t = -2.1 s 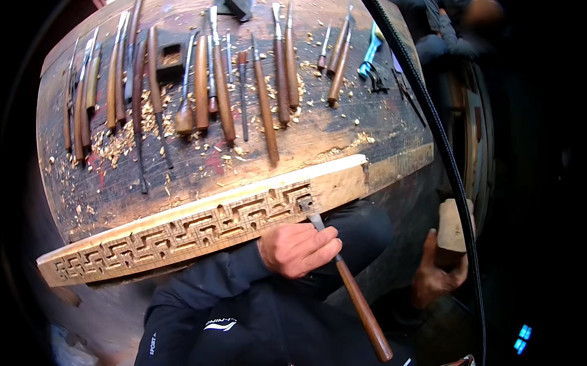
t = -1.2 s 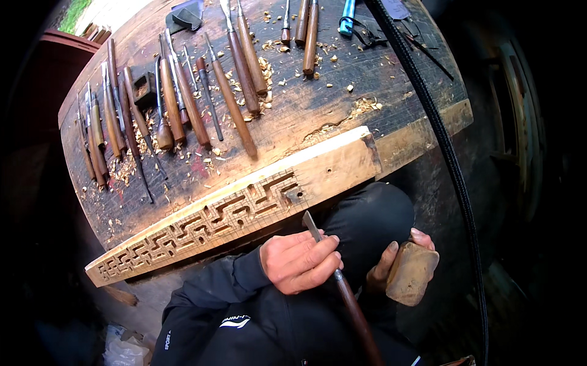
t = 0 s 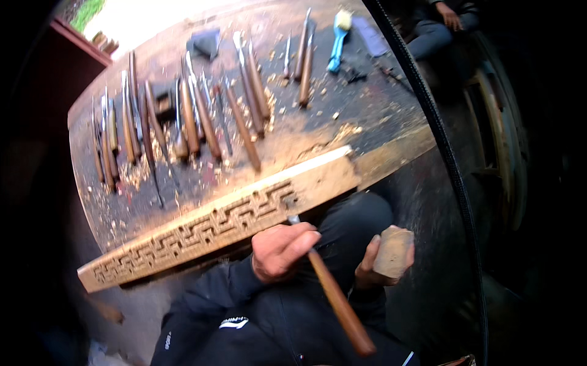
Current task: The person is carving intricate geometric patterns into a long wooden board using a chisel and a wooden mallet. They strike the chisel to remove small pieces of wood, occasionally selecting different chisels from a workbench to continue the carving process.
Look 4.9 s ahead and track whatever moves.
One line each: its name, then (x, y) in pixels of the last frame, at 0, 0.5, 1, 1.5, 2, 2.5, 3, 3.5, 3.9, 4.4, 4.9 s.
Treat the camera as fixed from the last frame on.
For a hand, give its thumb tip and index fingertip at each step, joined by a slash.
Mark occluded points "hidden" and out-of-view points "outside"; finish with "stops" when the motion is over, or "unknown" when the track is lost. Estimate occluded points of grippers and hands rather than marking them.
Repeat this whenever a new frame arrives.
wide flat chisel with dark wooden handle: (327, 282) (216, 171) (201, 239) (207, 254) (205, 252) (209, 251) (214, 254) (227, 213) (242, 174) (243, 167) (242, 167)
wooden mallet: (392, 254) (364, 242) (375, 252) (376, 254) (376, 255) (376, 254) (374, 250) (389, 220) (492, 161) (469, 155) (461, 186)
left hand: (308, 247)/(315, 234) (258, 204)/(260, 200) (251, 222)/(246, 214) (258, 224)/(253, 218) (258, 223)/(251, 216) (261, 219)/(257, 215) (262, 218)/(260, 211) (269, 205)/(268, 198) (268, 196)/(263, 194) (269, 198)/(265, 195) (268, 194)/(264, 190)
right hand: (377, 236)/(404, 236) (347, 251)/(384, 230) (361, 241)/(397, 234) (362, 242)/(398, 235) (361, 242)/(402, 235) (363, 240)/(400, 235) (364, 237)/(399, 232) (377, 215)/(417, 191) (420, 190)/(522, 150) (431, 190)/(470, 150) (440, 182)/(470, 154)

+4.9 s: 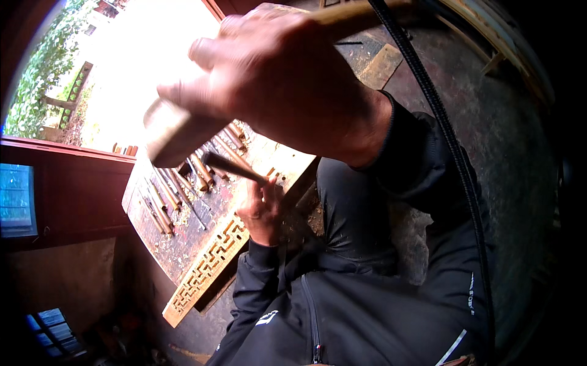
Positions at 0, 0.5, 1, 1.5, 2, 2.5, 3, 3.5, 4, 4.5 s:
wide flat chisel with dark wooden handle: (240, 170) (225, 209) (228, 215) (227, 215) (230, 218) (217, 208) (215, 204) (213, 200) (212, 196) (205, 204)
wooden mallet: (252, 78) (275, 108) (267, 127) (269, 130) (260, 137) (230, 132) (230, 126) (241, 112) (300, 100) (332, 135)
left hand: (270, 181)/(264, 179) (258, 194)/(254, 189) (262, 195)/(257, 189) (262, 195)/(257, 188) (262, 196)/(259, 190) (276, 199)/(266, 190) (275, 194)/(266, 187) (273, 195)/(266, 187) (252, 201)/(250, 199) (237, 210)/(237, 208)
right hand: (192, 100)/(193, 81) (250, 104)/(218, 78) (246, 123)/(223, 99) (245, 127)/(224, 102) (232, 133)/(213, 111) (184, 158)/(168, 136) (184, 156)/(165, 141) (187, 150)/(171, 135) (263, 99)/(239, 83) (336, 134)/(310, 105)

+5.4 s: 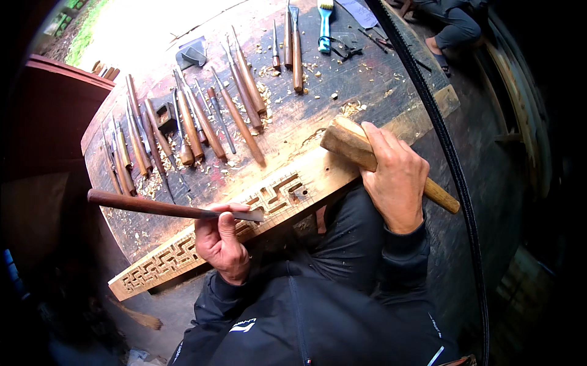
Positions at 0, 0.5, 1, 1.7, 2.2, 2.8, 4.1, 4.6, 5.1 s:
wide flat chisel with dark wooden handle: (180, 211) (153, 158) (215, 123) (225, 121) stops
wooden mallet: (385, 163) (385, 160) (386, 160) (387, 160) (386, 158) (383, 159) (379, 152) (377, 162) (378, 161)
narrow chisel with long brown wooden handle: (238, 119) (238, 119) (238, 119) (238, 119) (238, 108) (108, 131) (135, 146) (208, 210) (220, 211)
left hand: (223, 214)/(224, 205) (180, 189)/(177, 189) (224, 150)/(215, 138) (244, 137)/(237, 114) (247, 142)/(257, 128) (98, 137)/(96, 127) (174, 146)/(177, 134) (248, 202)/(241, 188) (266, 202)/(263, 191)
right hand: (375, 162)/(369, 123) (372, 160)/(365, 123) (369, 159)/(364, 123) (369, 162)/(365, 124) (366, 158)/(364, 124) (365, 159)/(361, 123) (359, 149)/(351, 125) (369, 163)/(362, 126) (369, 160)/(362, 125)

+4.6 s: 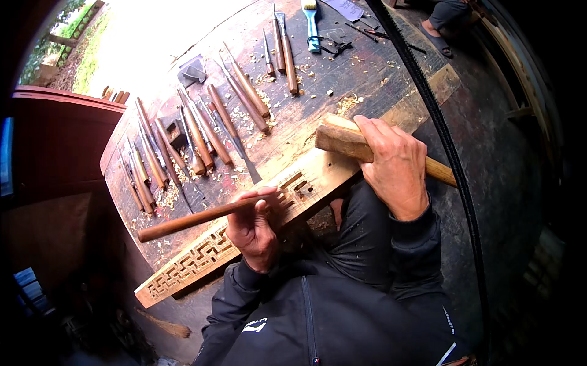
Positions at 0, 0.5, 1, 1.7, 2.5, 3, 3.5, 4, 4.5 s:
wooden mallet: (381, 151) (381, 150) (383, 151) (304, 175) (372, 126) (340, 167) (348, 166) (263, 187) (351, 161)
narrow chisel with long brown wooden handle: (220, 211) (232, 212) (241, 209) (250, 175) (250, 186) (243, 181) (237, 176) (230, 171) (248, 183)
left hand: (259, 202)/(251, 189) (276, 201)/(272, 191) (279, 198)/(276, 189) (297, 188)/(286, 180) (296, 192)/(282, 179) (288, 192)/(280, 187) (297, 190)/(284, 187) (292, 190)/(281, 177) (275, 190)/(272, 185)
right hand: (374, 152)/(360, 117) (373, 150)/(361, 116) (372, 151)/(359, 117) (223, 167)/(189, 93) (223, 174)/(232, 165) (243, 207)/(191, 166) (230, 201)/(173, 161) (212, 184)/(157, 143) (253, 190)/(210, 132)

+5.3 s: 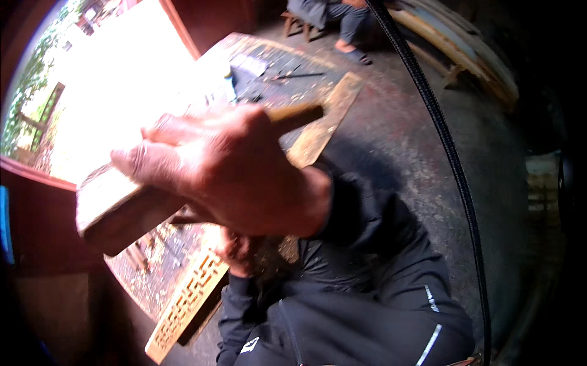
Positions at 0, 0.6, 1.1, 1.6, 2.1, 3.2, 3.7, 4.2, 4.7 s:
wooden mallet: (188, 169) (279, 162) (293, 174) (288, 173) (286, 176) (286, 176) (289, 175) (290, 172) (244, 160)
narrow chisel with long brown wooden handle: (194, 220) (194, 224) (227, 237) (175, 229) (187, 241) (208, 251) (208, 248) (210, 245) (228, 221)
left hand: (243, 223)/(235, 220) (227, 219)/(228, 217) (246, 227)/(244, 224) (217, 229)/(207, 222) (233, 234)/(220, 227) (244, 235)/(238, 226) (249, 231)/(241, 224) (249, 230)/(239, 222) (249, 224)/(243, 217)
right hand: (147, 175)/(149, 162) (254, 164)/(238, 141) (275, 174)/(260, 155) (285, 174)/(261, 149) (288, 178)/(264, 151) (287, 175)/(260, 152) (287, 174)/(259, 151) (286, 175)/(260, 151) (240, 168)/(214, 131)

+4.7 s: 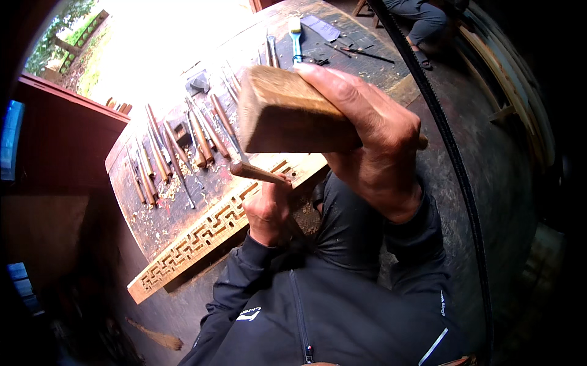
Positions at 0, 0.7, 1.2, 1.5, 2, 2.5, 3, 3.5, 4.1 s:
wooden mallet: (326, 114) (334, 109) (318, 124) (318, 124) (316, 121) (296, 72) (317, 69) (348, 108) (356, 127)
narrow chisel with long brown wooden handle: (263, 175) (222, 182) (231, 175) (230, 175) (234, 170) (260, 152) (264, 158) (272, 162) (236, 183)
left hand: (284, 184)/(281, 175) (271, 180)/(267, 178) (273, 183)/(269, 178) (274, 182)/(270, 179) (276, 181)/(273, 178) (282, 176)/(280, 174) (286, 179)/(281, 178) (285, 179)/(280, 178) (278, 187)/(272, 174)
right hand: (314, 121)/(307, 71) (323, 102)/(303, 59) (313, 120)/(297, 80) (309, 116)/(295, 80) (303, 107)/(289, 76) (281, 68)/(252, 31) (300, 82)/(272, 53) (327, 102)/(298, 68) (354, 129)/(338, 86)

